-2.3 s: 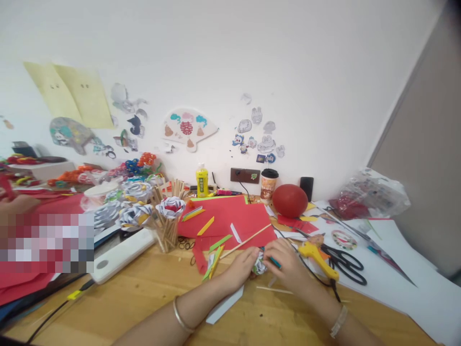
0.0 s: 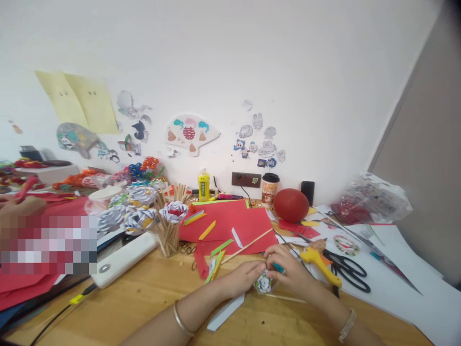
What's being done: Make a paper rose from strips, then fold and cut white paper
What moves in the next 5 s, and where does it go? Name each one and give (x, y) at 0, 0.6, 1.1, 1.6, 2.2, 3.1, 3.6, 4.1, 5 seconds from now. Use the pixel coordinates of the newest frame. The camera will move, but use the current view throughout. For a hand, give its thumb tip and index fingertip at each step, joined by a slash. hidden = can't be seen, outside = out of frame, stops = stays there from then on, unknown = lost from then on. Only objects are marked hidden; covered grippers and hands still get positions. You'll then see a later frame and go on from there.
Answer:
white and green paper rose: (264, 282) (254, 265) (247, 255) (245, 254) (255, 251) (257, 250) (250, 242) (240, 228) (222, 230)
small blue craft knife: (278, 268) (278, 267) (275, 259) (276, 266) (268, 257) (274, 258) stops
right hand: (265, 272)/(267, 271) (265, 269)/(267, 268) (272, 257)/(270, 258) (269, 259)/(269, 265) (260, 265)/(261, 243) (268, 257)/(265, 244) (286, 242)/(282, 245) (283, 288)/(280, 288) (208, 207)/(201, 198)

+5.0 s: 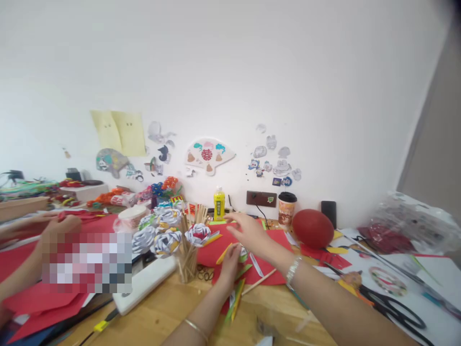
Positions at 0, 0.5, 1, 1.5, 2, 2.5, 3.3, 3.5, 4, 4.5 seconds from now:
white and green paper rose: (241, 254) (244, 253) (245, 252) (254, 252) (252, 246) (256, 247) (282, 253) (287, 252) (261, 248) (263, 266)
yellow hot glue gun: (351, 282) (351, 282) (351, 282) (351, 282) (351, 282) (351, 282) (351, 282) (351, 282) (354, 272) (347, 282)
wooden stick: hidden (205, 211) (276, 229) (287, 280) (294, 269) (292, 268) (307, 268) (308, 281) (312, 317) (312, 317)
left hand: (243, 245)/(243, 247) (243, 244)/(244, 246) (244, 244)/(245, 246) (250, 241)/(256, 238) (245, 240)/(251, 234) (251, 243)/(253, 236) (303, 271)/(280, 222) (303, 259)/(281, 220) (256, 239)/(262, 241) (258, 257)/(264, 258)
right hand: (230, 229)/(223, 220) (212, 197)/(211, 197) (298, 186)/(300, 189) (289, 284)/(278, 280) (296, 270)/(282, 262) (298, 274)/(285, 262) (295, 274)/(284, 270) (307, 277)/(294, 283) (331, 296)/(323, 284) (353, 290)/(347, 264)

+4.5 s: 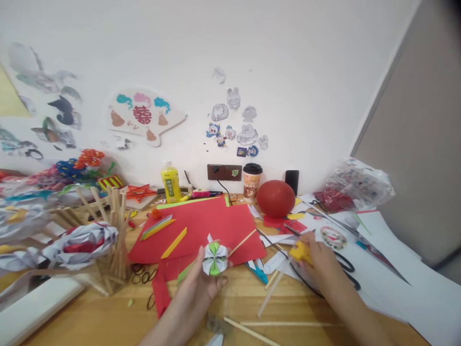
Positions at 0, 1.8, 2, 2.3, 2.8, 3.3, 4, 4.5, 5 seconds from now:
white and green paper rose: (215, 259) (234, 266) (234, 266) (235, 266) (235, 267) (229, 261) (213, 249) (213, 251) (221, 257)
yellow hot glue gun: (303, 253) (282, 302) (284, 312) (286, 320) (285, 318) (278, 309) (292, 265) (304, 275) (304, 275)
wooden stick: (258, 335) (258, 335) (258, 335) (258, 335) (258, 335) (258, 335) (258, 335) (256, 307) (281, 271)
left hand: (209, 248)/(217, 248) (227, 263)/(229, 258) (227, 264)/(229, 254) (227, 266)/(229, 253) (230, 267)/(230, 253) (222, 260)/(223, 248) (207, 246)/(209, 232) (204, 250)/(210, 239) (209, 257)/(217, 246)
right hand: (306, 256)/(304, 233) (277, 317)/(271, 297) (273, 325)/(273, 298) (276, 333)/(276, 306) (274, 332)/(278, 313) (276, 322)/(277, 304) (310, 274)/(286, 249) (265, 310)/(268, 325) (302, 298)/(286, 286)

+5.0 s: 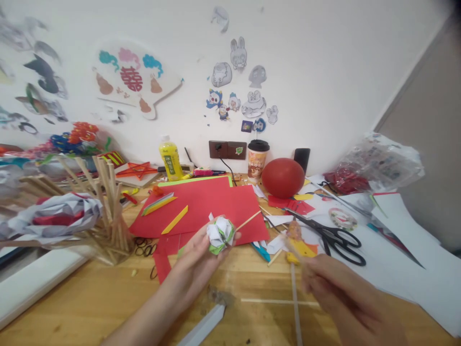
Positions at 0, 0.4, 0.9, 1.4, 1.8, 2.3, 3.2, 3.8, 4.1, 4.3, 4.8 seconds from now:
white and green paper rose: (220, 235) (224, 241) (225, 242) (226, 242) (226, 243) (226, 241) (226, 243) (225, 262) (222, 263) (221, 260) (221, 256)
wooden stick: (301, 260) (272, 265) (267, 270) (267, 274) (268, 270) (266, 267) (266, 267) (269, 284) (271, 288) (268, 284) (267, 284)
left hand: (208, 234)/(216, 224) (212, 243)/(220, 222) (213, 248)/(222, 225) (220, 252)/(224, 222) (225, 252)/(222, 221) (226, 248)/(222, 225) (226, 249)/(222, 225) (228, 284)/(213, 230) (228, 289)/(221, 230) (228, 282)/(223, 235) (230, 278)/(221, 233)
right hand: (312, 282)/(294, 268) (284, 289)/(262, 264) (284, 293)/(259, 265) (289, 293)/(259, 265) (286, 294)/(261, 262) (277, 293)/(259, 261) (280, 293)/(257, 265) (282, 299)/(260, 275) (285, 302)/(259, 276) (281, 303)/(257, 274) (280, 303)/(256, 273)

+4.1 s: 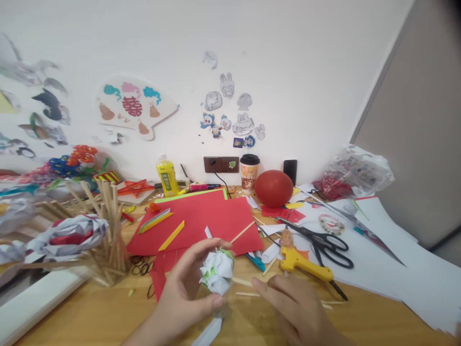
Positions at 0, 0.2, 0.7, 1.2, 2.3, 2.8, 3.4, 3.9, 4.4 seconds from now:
left hand: (223, 295)/(216, 241) (223, 289)/(217, 246) (224, 285)/(216, 244) (218, 302)/(228, 252) (222, 305)/(226, 260) (221, 307)/(222, 265) (220, 294)/(223, 258) (219, 295)/(227, 248) (224, 296)/(222, 254)
right hand: (275, 305)/(252, 283) (271, 306)/(250, 281) (271, 307)/(249, 280) (276, 305)/(252, 285) (276, 300)/(254, 286) (278, 301)/(254, 285) (277, 294)/(251, 280) (277, 300)/(253, 281) (274, 294)/(254, 280)

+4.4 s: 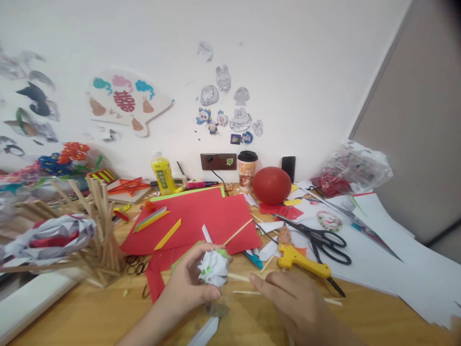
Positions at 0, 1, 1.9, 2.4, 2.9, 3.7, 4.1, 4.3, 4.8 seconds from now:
white and green paper rose: (213, 268) (214, 264) (232, 286) hidden hidden hidden outside outside outside
wooden stick: (252, 281) (252, 279) hidden hidden outside outside outside outside (307, 345)
left hand: (219, 297)/(219, 253) (222, 286)/(216, 250) (274, 341)/(235, 220) unknown
right hand: (271, 294)/(250, 279) (271, 294)/(248, 278) (272, 311)/(244, 296) unknown

